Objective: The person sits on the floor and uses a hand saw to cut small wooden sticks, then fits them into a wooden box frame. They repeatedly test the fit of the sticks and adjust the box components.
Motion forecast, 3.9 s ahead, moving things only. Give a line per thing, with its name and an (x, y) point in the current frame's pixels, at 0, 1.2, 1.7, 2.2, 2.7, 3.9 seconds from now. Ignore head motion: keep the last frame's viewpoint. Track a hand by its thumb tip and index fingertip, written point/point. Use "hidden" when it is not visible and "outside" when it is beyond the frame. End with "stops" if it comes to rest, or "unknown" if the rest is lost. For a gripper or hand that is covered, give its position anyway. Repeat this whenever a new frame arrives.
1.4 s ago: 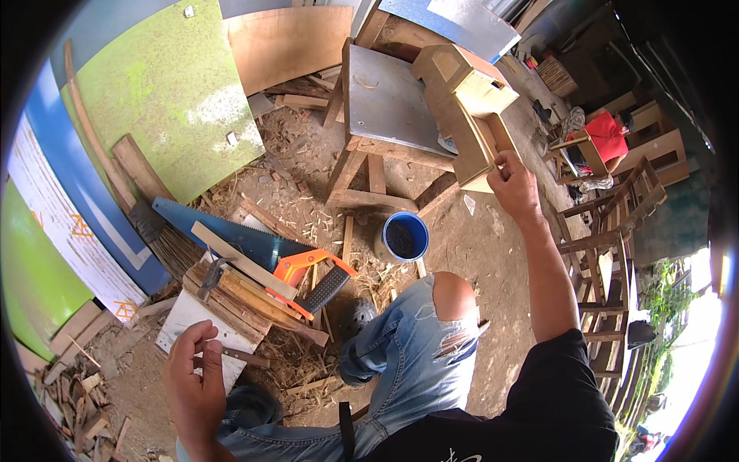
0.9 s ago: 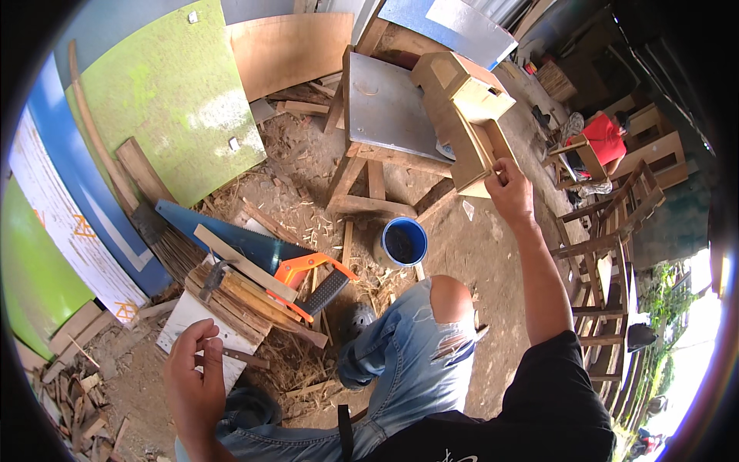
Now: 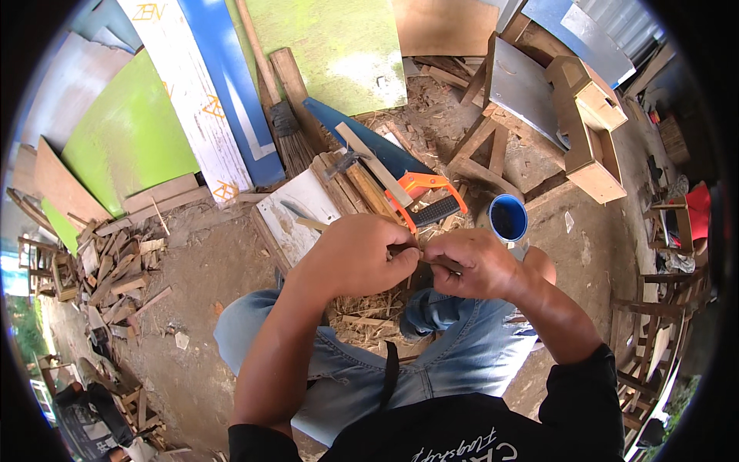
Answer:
thin wooden stick: (387, 245) (281, 212) (272, 191) stops
left hand: (409, 258)/(405, 248) (272, 220)/(274, 226) (265, 201)/(274, 207) (264, 204)/(270, 208) stops
right hand: (437, 268)/(431, 257) (438, 199)/(432, 189) (444, 188)/(446, 187) (450, 183)/(454, 186) (449, 178)/(451, 170) (429, 221)/(420, 201)

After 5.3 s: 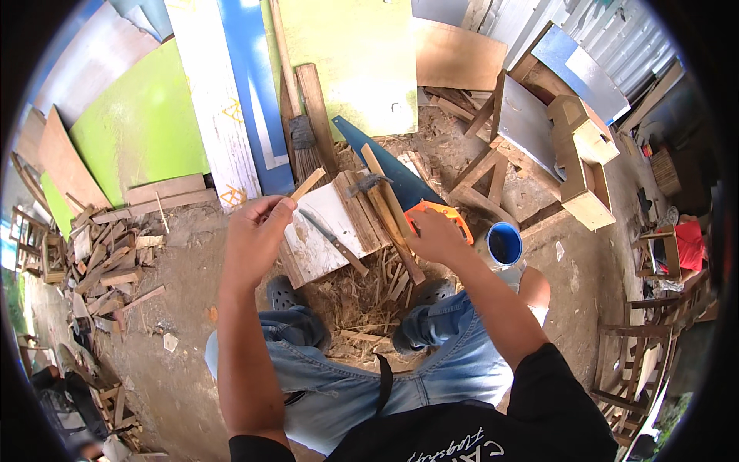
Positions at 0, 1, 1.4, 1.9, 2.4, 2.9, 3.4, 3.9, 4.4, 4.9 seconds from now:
thin wooden stick: (300, 191) (290, 198) (287, 189) (268, 187) (290, 190) (310, 195) (317, 189) (321, 192) (349, 203) (374, 233)
claw hammer with wooden handle: (389, 225) (389, 225) (390, 220) (383, 218) (318, 245) (333, 265) stops
flat plywood strip: (386, 191) (330, 228) (334, 218) stops
left hand: (290, 202)/(293, 209) (278, 211)/(282, 216) (275, 202)/(281, 206) (257, 200)/(269, 206) (279, 202)/(286, 206) (300, 205)/(306, 212) (306, 200)/(310, 205) (309, 202)/(311, 207) (364, 222)/(346, 219) (376, 248)/(360, 225)
right hand: (411, 237)/(416, 229) (363, 247)/(367, 237) (414, 277)/(425, 249) (393, 267)/(407, 252) (349, 289)/(359, 275) (427, 245)/(423, 227) (429, 247)/(425, 234) (427, 250)/(424, 237) stops

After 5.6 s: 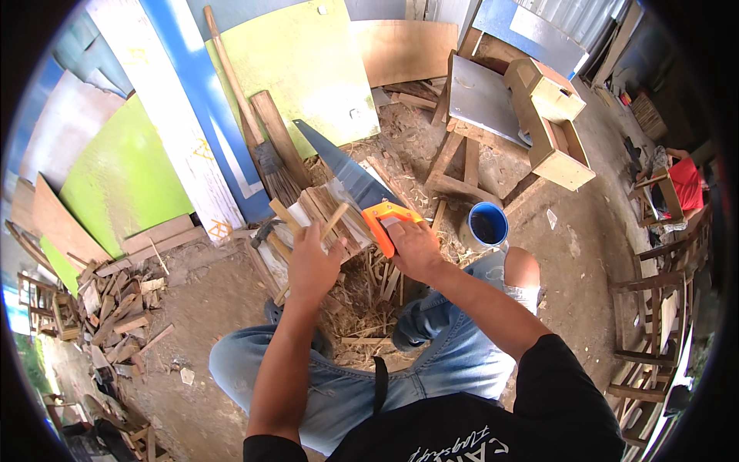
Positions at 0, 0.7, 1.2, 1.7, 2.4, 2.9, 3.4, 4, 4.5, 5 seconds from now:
plywood truck-shaped box frame: (548, 121) (548, 121) (548, 121) (545, 108) (491, 96) (303, 221) (319, 223) (312, 230) (301, 222) (300, 233)
thin wooden stick: (329, 225) (244, 206) (252, 212) (239, 209) (162, 206) (192, 293) (243, 303) (185, 275) (181, 271) (185, 283)
hand saw with orange handle: (361, 187) (294, 235) (333, 291) stops
left hand: (341, 241)/(318, 222) (238, 225)/(237, 218) (247, 230)/(250, 227) (236, 227)/(239, 225) (167, 234)/(170, 221) (192, 330)/(190, 306) (244, 298)/(241, 273) (199, 265)/(198, 263) (202, 268)/(191, 264) (206, 285)/(197, 280)
right hand: (391, 251)/(389, 228) (349, 276)/(336, 261) (533, 126)/(536, 115) (531, 127)/(539, 124) (551, 163)/(549, 140) (364, 253)/(351, 240) (366, 264)/(361, 255) (372, 276)/(369, 267) (371, 231)/(360, 219) (365, 243)/(357, 229)

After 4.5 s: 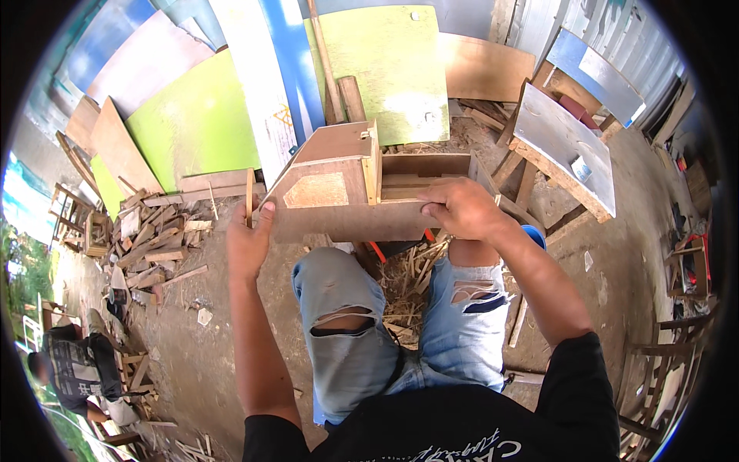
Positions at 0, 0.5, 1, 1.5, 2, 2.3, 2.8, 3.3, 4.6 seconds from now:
thin wooden stick: (249, 202) (247, 215) (247, 209) (381, 268) (449, 220) (437, 212) (434, 208) (433, 208) (441, 207)
left hand: (271, 203)/(259, 201) (267, 221)/(258, 217) (252, 224)/(255, 218) (394, 270)/(398, 256) (362, 235)/(354, 221) (376, 232)/(363, 219) (332, 198)/(349, 176) (351, 207)/(355, 192) (389, 212)/(384, 207)
right hand: (429, 210)/(422, 198) (422, 220)/(417, 208) (429, 207)/(426, 194) (430, 263)/(420, 253) (516, 226)/(511, 220) (506, 211)/(501, 205) (505, 206)/(497, 195) (501, 205)/(492, 198) (495, 209)/(491, 195)

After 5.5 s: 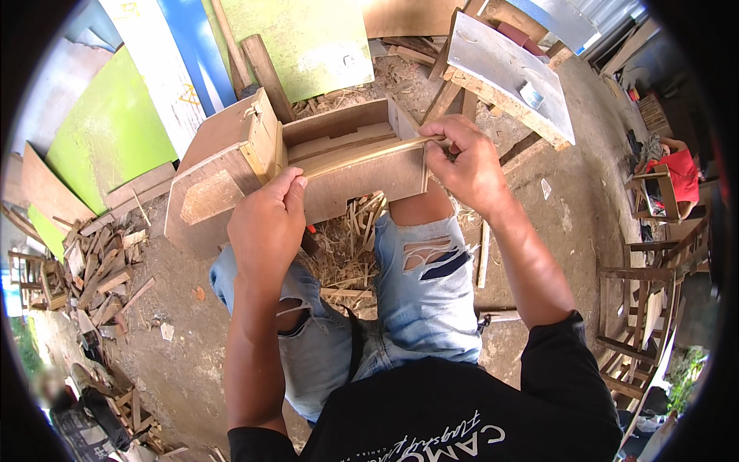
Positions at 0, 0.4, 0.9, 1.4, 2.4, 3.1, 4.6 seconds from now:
plywood truck-shaped box frame: (292, 165) (292, 165) (292, 165) (292, 165) (292, 165) (292, 165) (305, 114)
thin wooden stick: (364, 156) (365, 156) (364, 156) (363, 157) (301, 180) (290, 186) (167, 254)
left hand: (300, 178)/(298, 173) (302, 178)/(299, 172) (302, 177)/(299, 172) (302, 177)/(300, 172) (414, 169)/(412, 146) (405, 186)/(398, 178) (162, 271)/(174, 272)
right hand: (434, 147)/(428, 132) (434, 146)/(427, 129) (434, 146)/(427, 130) (433, 146)/(428, 135) (434, 172)/(432, 154) (423, 187)/(421, 168) (393, 153)/(394, 124)

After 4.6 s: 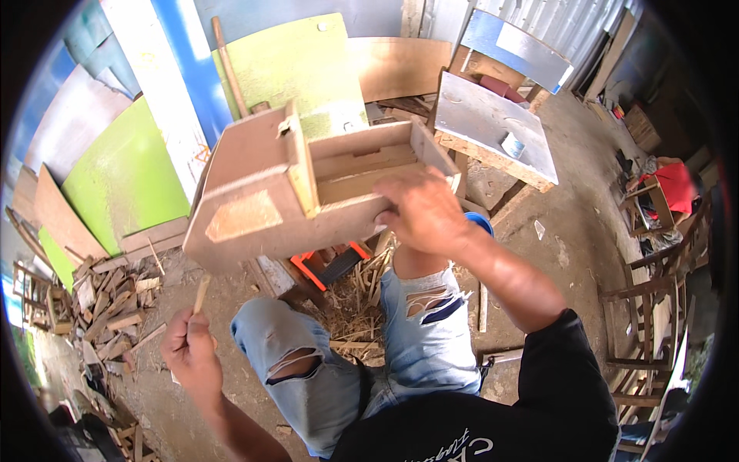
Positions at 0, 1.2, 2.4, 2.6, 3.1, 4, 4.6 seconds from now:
plywood truck-shaped box frame: (314, 187) (483, 118) stops
thin wooden stick: (200, 300) (251, 254) (325, 228) stops
hand saw with orange handle: (309, 263) (309, 263) (342, 247) (346, 248) (347, 250) (348, 259) (353, 264)
left hand: (195, 314)/(205, 315) (242, 264)/(248, 280) (317, 235)/(315, 250) (312, 230)/(310, 246) stops
right hand: (388, 219)/(388, 195) (459, 184)/(457, 159) (392, 294)/(393, 271) (386, 295)/(387, 271) (385, 295)/(386, 273) (384, 306)/(386, 282) (391, 313)/(393, 290)

